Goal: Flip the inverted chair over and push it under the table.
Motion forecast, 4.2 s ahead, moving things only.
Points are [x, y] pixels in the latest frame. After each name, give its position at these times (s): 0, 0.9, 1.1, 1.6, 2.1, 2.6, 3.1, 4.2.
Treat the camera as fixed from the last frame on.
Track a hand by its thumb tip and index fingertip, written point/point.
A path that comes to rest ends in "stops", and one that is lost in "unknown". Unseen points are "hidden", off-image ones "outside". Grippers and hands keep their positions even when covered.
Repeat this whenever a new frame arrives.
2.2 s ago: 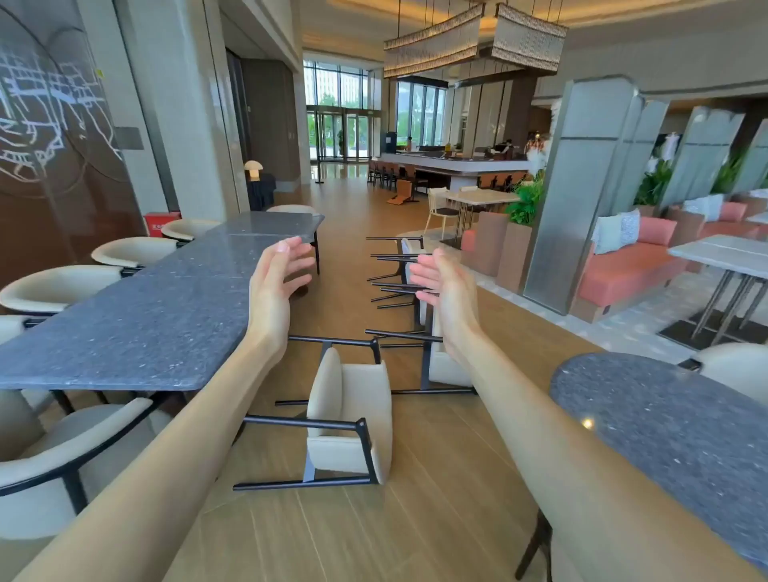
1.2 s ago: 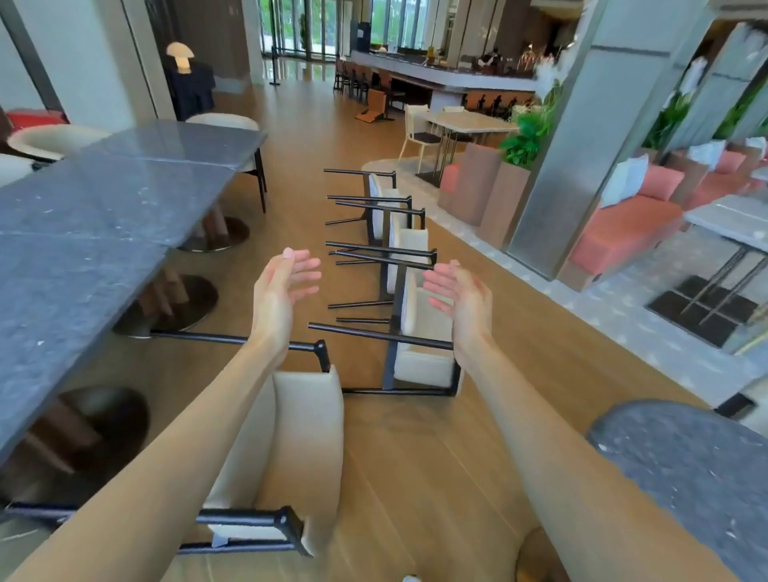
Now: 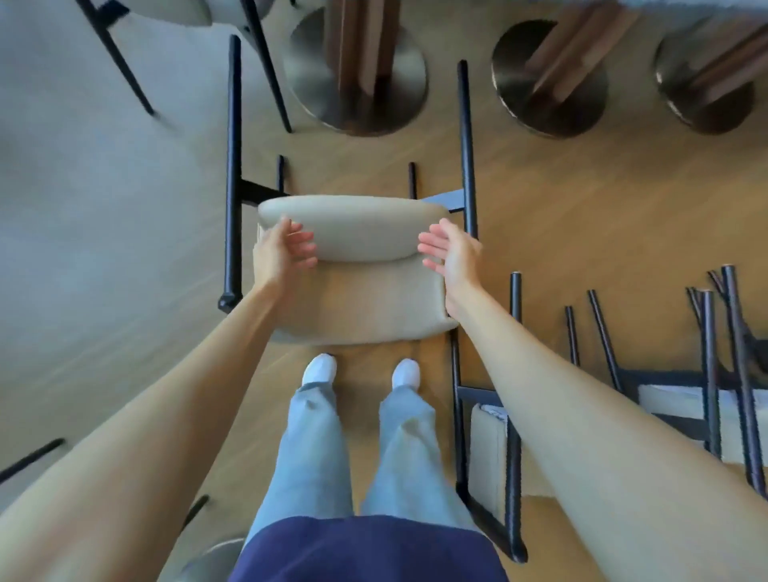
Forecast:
cream armchair with black legs: [356, 252] [356, 252] [356, 252] [353, 291] [358, 286] [363, 261] [373, 232] [372, 189]
left hand: [285, 219]/[304, 230] [329, 335]/[326, 350] [331, 335]/[323, 352] [334, 324]/[327, 334] [325, 338]/[319, 350] [329, 342]/[318, 363] [341, 337]/[330, 371] [381, 283]/[362, 267]
right hand: [441, 224]/[426, 231] [375, 329]/[374, 335] [372, 327]/[374, 338] [373, 323]/[376, 328] [369, 340]/[374, 349] [384, 344]/[394, 363] [404, 338]/[408, 366] [415, 263]/[431, 301]

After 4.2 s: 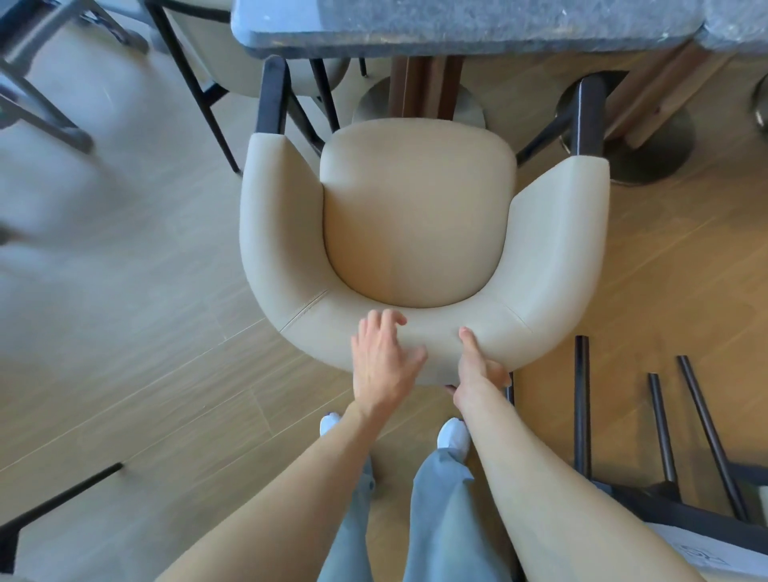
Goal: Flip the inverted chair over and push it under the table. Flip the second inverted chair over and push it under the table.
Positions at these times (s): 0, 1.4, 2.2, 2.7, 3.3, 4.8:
cream armchair with black legs: [414, 246] [410, 270] [407, 283] [415, 278] [405, 261] [405, 261]
left hand: [419, 345]/[401, 325] [368, 403]/[377, 385] [372, 405]/[382, 373] [378, 376]/[386, 335] [419, 396]/[413, 336] outside
right hand: [459, 324]/[478, 365] [442, 411]/[423, 362] [444, 414]/[426, 367] [444, 380]/[428, 336] [418, 393]/[429, 334] outside

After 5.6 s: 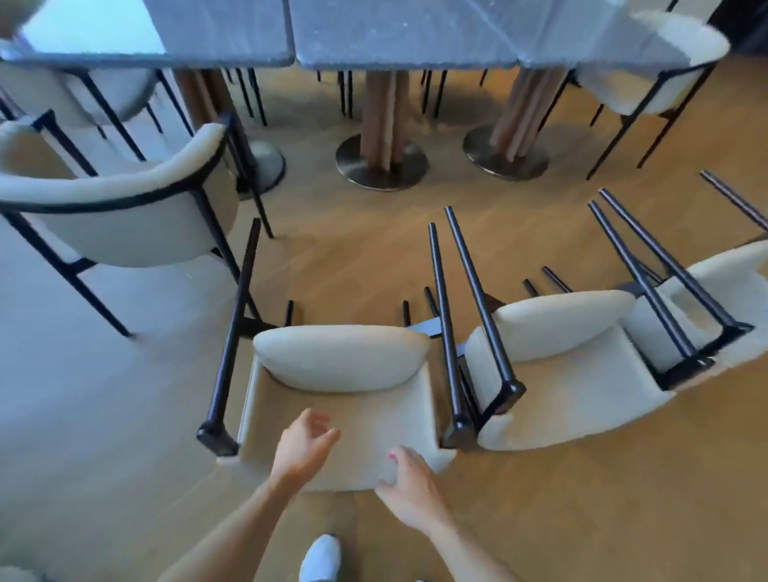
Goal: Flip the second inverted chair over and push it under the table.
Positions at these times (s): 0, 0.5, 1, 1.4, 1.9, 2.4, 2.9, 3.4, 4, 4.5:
cream armchair with black legs: [342, 384] [342, 384] [358, 369] [357, 370] [354, 367] [354, 363] [350, 383] [346, 346] [346, 330] [346, 300]
left hand: [337, 433]/[331, 423] [320, 475]/[312, 449] [336, 479]/[337, 452] [335, 487]/[334, 462] [316, 470]/[313, 479] [316, 471]/[313, 475] [312, 527]/[306, 537] [300, 478]/[283, 516] [286, 475]/[238, 476] [315, 418]/[327, 371]
right hand: [375, 480]/[386, 453] [347, 476]/[352, 447] [356, 477]/[353, 455] [353, 488]/[353, 462] [374, 468]/[378, 472] [376, 469]/[376, 472] [387, 517]/[391, 527] [396, 461]/[398, 492] [389, 434]/[397, 469] [388, 364]/[405, 387]

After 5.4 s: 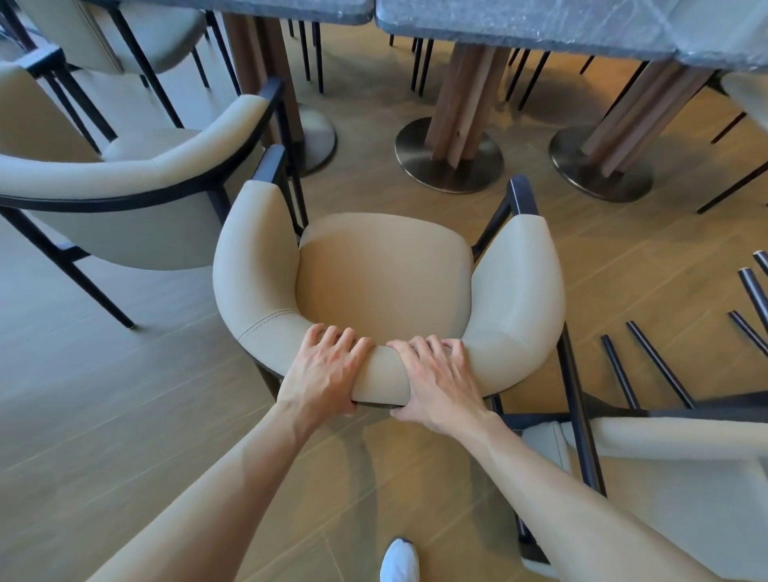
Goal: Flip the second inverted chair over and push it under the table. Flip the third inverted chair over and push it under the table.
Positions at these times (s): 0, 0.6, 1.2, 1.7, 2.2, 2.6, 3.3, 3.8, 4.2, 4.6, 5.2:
cream armchair with black legs: [384, 300] [379, 290] [399, 309] stops
cream armchair with black legs: [678, 468] [678, 468] [678, 468] [678, 468] [678, 468] [678, 468] [578, 439] [602, 444] [654, 427] [698, 378] [705, 302]
left hand: [360, 399]/[369, 346] [386, 397]/[374, 333] outside outside outside outside [588, 549]/[560, 547] outside/[595, 578] outside outside outside
right hand: [392, 410]/[394, 344] [387, 396]/[414, 333] outside unknown

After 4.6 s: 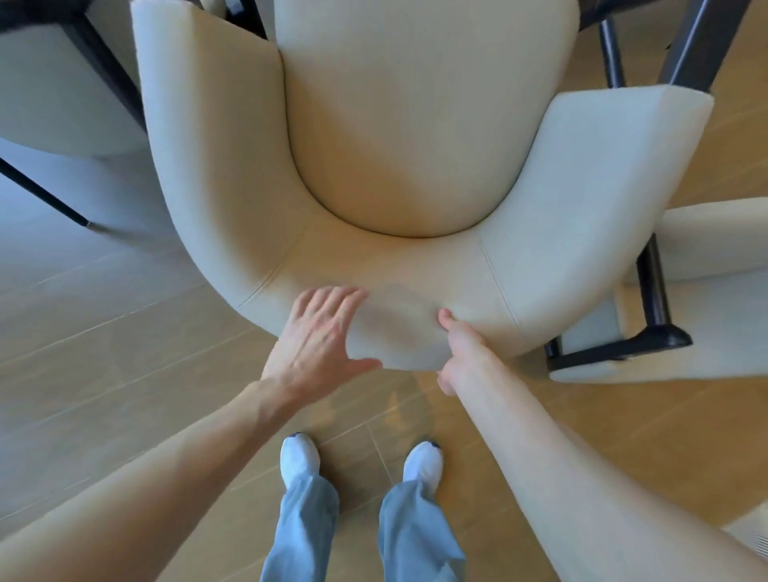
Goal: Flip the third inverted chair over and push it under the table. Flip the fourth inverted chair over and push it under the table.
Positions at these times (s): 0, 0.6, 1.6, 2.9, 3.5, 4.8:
cream armchair with black legs: [414, 162] [430, 45] outside [452, 24] stops
cream armchair with black legs: [708, 282] [708, 282] [708, 282] [708, 282] [708, 282] [611, 284]
left hand: [376, 361]/[364, 299] [383, 176]/[411, 106] outside outside outside [610, 366]/[594, 372]
right hand: [433, 304]/[438, 328] [453, 123]/[491, 64] [472, 14]/outside outside outside [664, 365]/[645, 369]

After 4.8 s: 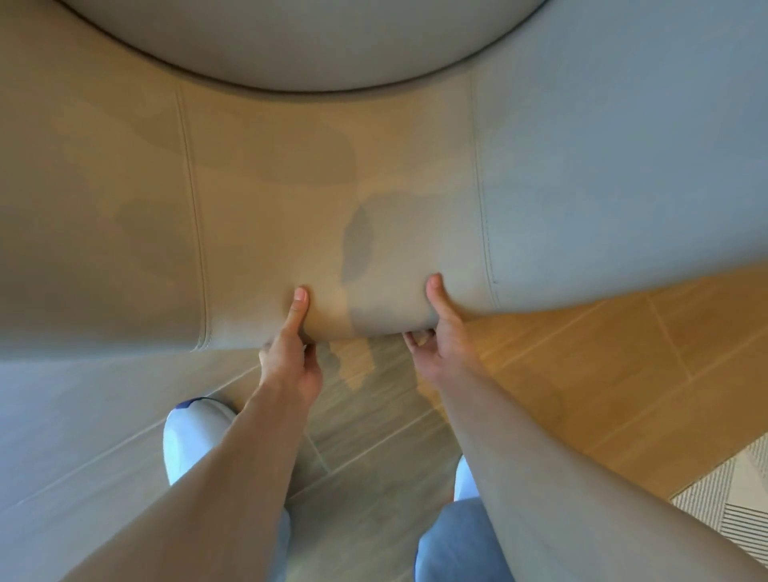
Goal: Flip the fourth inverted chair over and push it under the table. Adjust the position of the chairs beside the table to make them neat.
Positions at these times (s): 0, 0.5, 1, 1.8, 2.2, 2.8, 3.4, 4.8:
cream armchair with black legs: [318, 90] outside hidden hidden hidden hidden hidden hidden
left hand: [310, 291]/[304, 308] [230, 439]/[202, 483] unknown
right hand: [424, 278]/[429, 291] [605, 379]/[540, 427] unknown

